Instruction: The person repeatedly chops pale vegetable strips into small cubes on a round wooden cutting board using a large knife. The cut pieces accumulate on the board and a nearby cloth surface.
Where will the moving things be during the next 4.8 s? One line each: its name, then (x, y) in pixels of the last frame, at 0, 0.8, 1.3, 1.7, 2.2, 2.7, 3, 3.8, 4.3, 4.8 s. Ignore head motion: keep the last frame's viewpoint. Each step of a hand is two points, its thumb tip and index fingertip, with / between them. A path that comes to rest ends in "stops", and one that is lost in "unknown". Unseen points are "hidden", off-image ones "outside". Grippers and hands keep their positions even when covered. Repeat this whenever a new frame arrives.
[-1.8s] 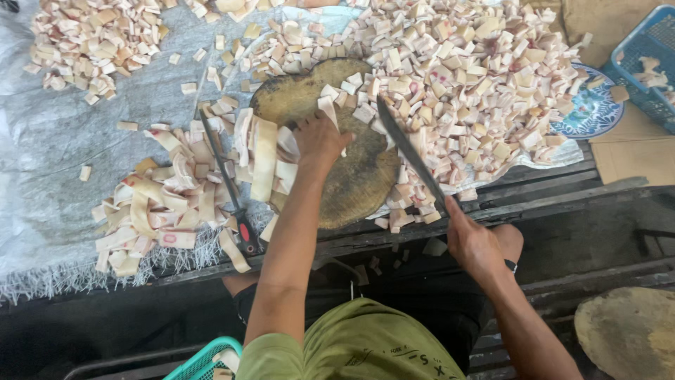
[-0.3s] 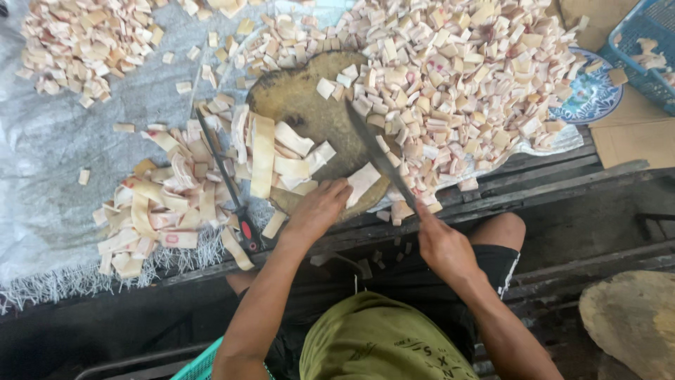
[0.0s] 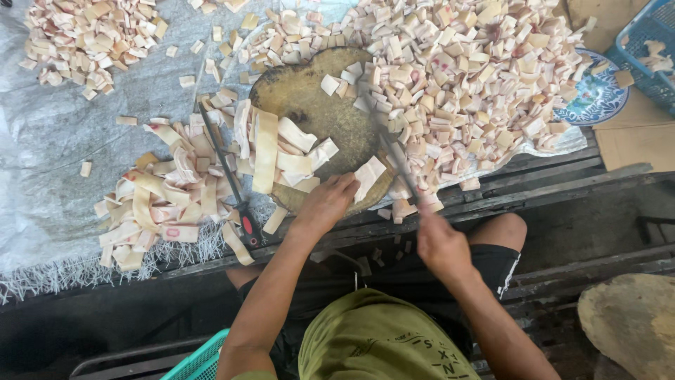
large machete knife: (394, 153) (426, 122) (391, 163) (399, 133) (413, 116) (433, 121) (414, 145) (395, 173) (381, 164) (392, 152)
long pale strip: (243, 128) (243, 128) (256, 131) (266, 134) (279, 137) (315, 127) (361, 185) stops
long yellowish strip: (265, 152) (265, 152) (265, 152) (252, 132) (254, 126) (271, 140) stops
left hand: (348, 197)/(353, 186) (352, 192)/(354, 181) (294, 187)/(293, 159) (276, 169)/(273, 141) (270, 146)/(276, 118) (306, 145)/(281, 138) (349, 204)/(334, 187) (336, 218)/(330, 200) (343, 212)/(337, 195) (349, 208)/(344, 193)
right hand: (424, 227)/(420, 199) (445, 228)/(460, 204) (430, 245)/(433, 209) (438, 191)/(436, 162) (437, 182)/(440, 154) (445, 202)/(453, 168) (438, 220)/(447, 188) (423, 231)/(423, 198) (423, 237)/(420, 203) (428, 233)/(430, 199)

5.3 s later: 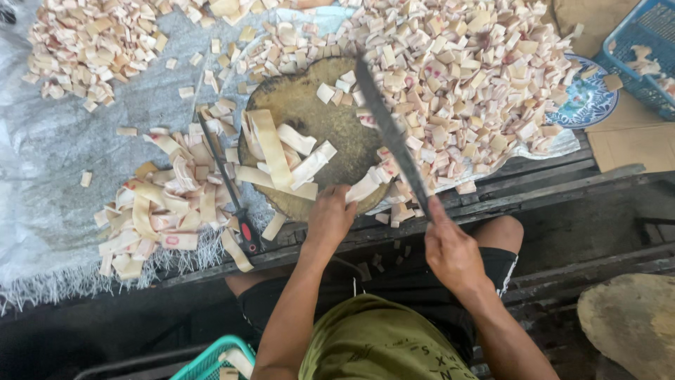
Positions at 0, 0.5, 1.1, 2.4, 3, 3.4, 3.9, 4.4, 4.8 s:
large machete knife: (394, 139) (398, 135) (362, 187) (398, 138) (412, 122) (400, 144) (409, 128) (388, 145) (379, 176)
ragged white strip: (312, 165) (312, 165) (309, 164) (358, 189) (355, 190) (355, 193) (359, 189) (356, 191) (352, 191)
left hand: (355, 203)/(348, 187) (360, 197)/(353, 182) (331, 197)/(313, 175) (338, 193)/(337, 184) (333, 196)/(333, 189) (338, 194)/(338, 187) (345, 186)/(345, 182) (335, 184)/(334, 177) (283, 147)/(295, 119)
right hand: (430, 231)/(436, 199) (425, 239)/(430, 212) (407, 259)/(404, 226) (434, 207)/(434, 175) (436, 227)/(446, 197) (431, 234)/(438, 205) (431, 236)/(440, 209) (418, 247)/(426, 217) (419, 255)/(422, 219)

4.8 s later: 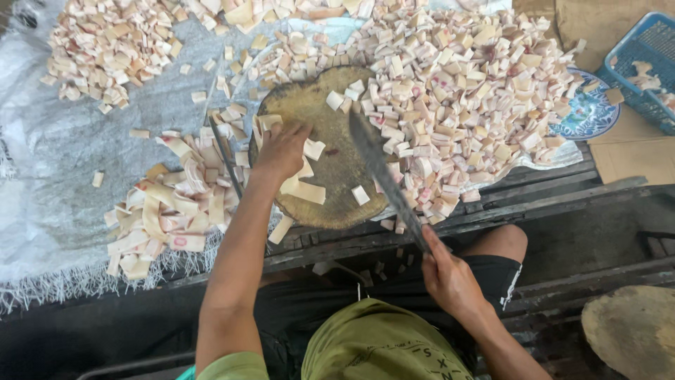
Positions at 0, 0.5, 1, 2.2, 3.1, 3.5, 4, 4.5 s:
large machete knife: (387, 182) (408, 164) (409, 164) (397, 192) (375, 178) (368, 181) (367, 180) (363, 176)
curved pale strip: (307, 146) (312, 122) (318, 121) (357, 198) (358, 194) (357, 196) stops
left hand: (295, 153)/(307, 126) (318, 132)/(309, 126) (307, 119)/(311, 115) (325, 224)/(333, 202) (332, 223)/(339, 207) (338, 218)/(343, 206) (343, 213)/(348, 201) (344, 214)/(348, 204)
right hand: (425, 259)/(428, 224) (441, 227)/(443, 199) (440, 226)/(443, 200) (421, 247)/(422, 215) (417, 246)/(409, 221) (415, 253)/(411, 220) (408, 251)/(405, 220) (408, 253)/(406, 223)

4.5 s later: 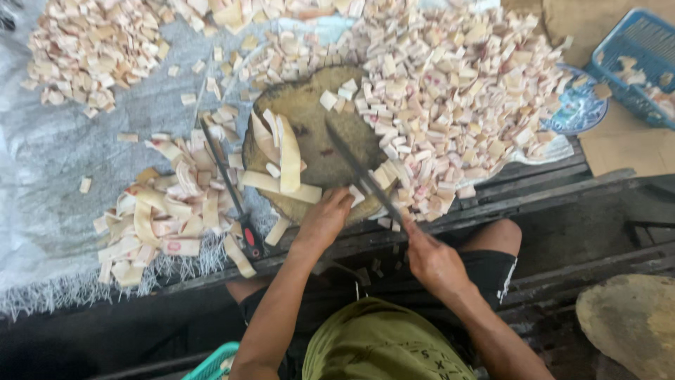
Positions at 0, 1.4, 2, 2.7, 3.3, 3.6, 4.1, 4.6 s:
large machete knife: (365, 174) (402, 154) (385, 165) (419, 127) (375, 170) (390, 146) (363, 179) (363, 179)
long yellowish strip: (289, 155) (374, 183) (364, 190) (364, 190) (363, 191) (364, 191) (361, 193) (358, 195)
left hand: (346, 213)/(350, 203) (339, 214)/(353, 196) (322, 230)/(333, 210) (332, 223)/(341, 209) (338, 218)/(348, 204) (340, 216)/(350, 202) (344, 214)/(354, 200) (347, 209)/(351, 202)
right hand: (411, 249)/(409, 220) (436, 217)/(436, 187) (431, 232)/(429, 203) (443, 227)/(451, 200) (419, 241)/(414, 209) (423, 236)/(426, 206) (415, 246)/(410, 215) (409, 245)/(402, 215)

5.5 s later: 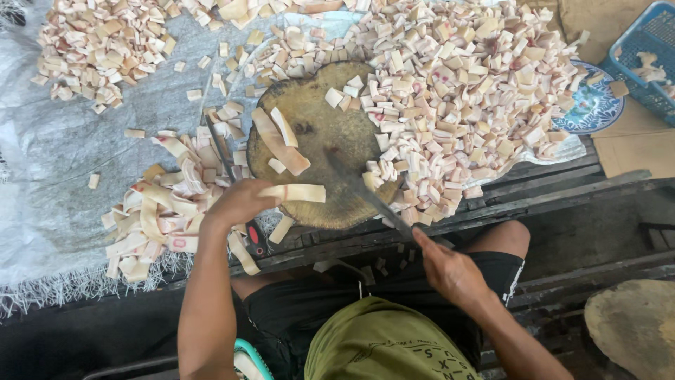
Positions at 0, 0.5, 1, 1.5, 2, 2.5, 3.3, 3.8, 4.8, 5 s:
large machete knife: (374, 198) (398, 158) (400, 133) (377, 174) (382, 172) (389, 155) (368, 180) (381, 177) (386, 160) (394, 150)
flat cream strip: (289, 193) (362, 194) (359, 193) (364, 194) (355, 199) (356, 197) (350, 200) hidden hidden hidden
pinkish tan strip: (278, 144) (278, 144) (278, 144) (278, 144) (278, 144) (278, 144) (278, 144) (284, 143) (358, 174) (365, 192)
left hand: (277, 202)/(276, 187) (344, 213)/(351, 196) (337, 220)/(346, 202) (351, 216)/(347, 190) (340, 216)/(338, 201) (347, 211)/(343, 197) (326, 193)/(310, 183) (296, 162)/(272, 153) (339, 200)/(341, 174) (345, 217)/(351, 194)
right hand: (426, 259)/(420, 227) (434, 221)/(433, 190) (432, 231)/(436, 207) (423, 241)/(420, 211) (424, 243)/(422, 211) (429, 241)/(430, 211) (414, 255)/(413, 221) (426, 242)/(423, 212) (426, 226)/(424, 196) (432, 223)/(433, 191)

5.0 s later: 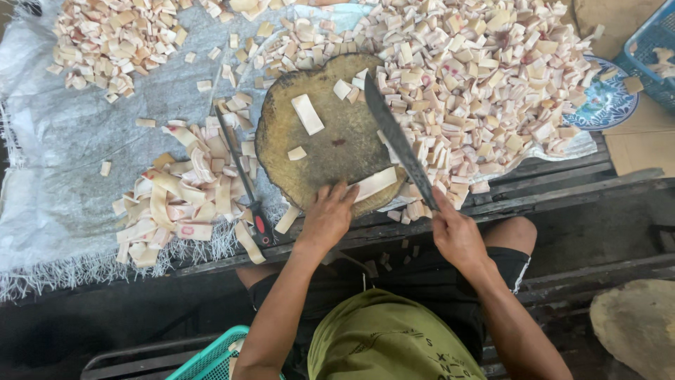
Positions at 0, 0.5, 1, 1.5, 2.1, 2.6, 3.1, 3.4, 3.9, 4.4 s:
large machete knife: (400, 144) (391, 160) (396, 148) (412, 132) (369, 175) (371, 176) (363, 164) (357, 193) (359, 211) (437, 83)
pinkish tan strip: (369, 186) (353, 197) (352, 195) (355, 194) (355, 192) (355, 195) (350, 192) (348, 195) (344, 193) hidden
short white strip: (307, 114) (307, 114) (307, 114) (307, 114) (307, 114) (307, 114) (307, 114) (307, 114) (307, 114) (302, 90)
left hand: (349, 211)/(356, 188) (330, 226)/(326, 199) (335, 222)/(330, 200) (341, 217)/(335, 197) (345, 212)/(341, 192) (350, 206)/(345, 188) (351, 207)/(340, 186) (349, 212)/(336, 186) (302, 194)/(275, 169) (331, 108)/(309, 97)
right hand: (436, 218)/(438, 186) (432, 239)/(431, 206) (435, 233)/(439, 203) (437, 235)/(446, 207) (415, 245)/(406, 213) (415, 246)/(411, 213) (416, 245)/(415, 212) (408, 249)/(412, 244) (431, 265)/(420, 234) (458, 159)/(464, 130)

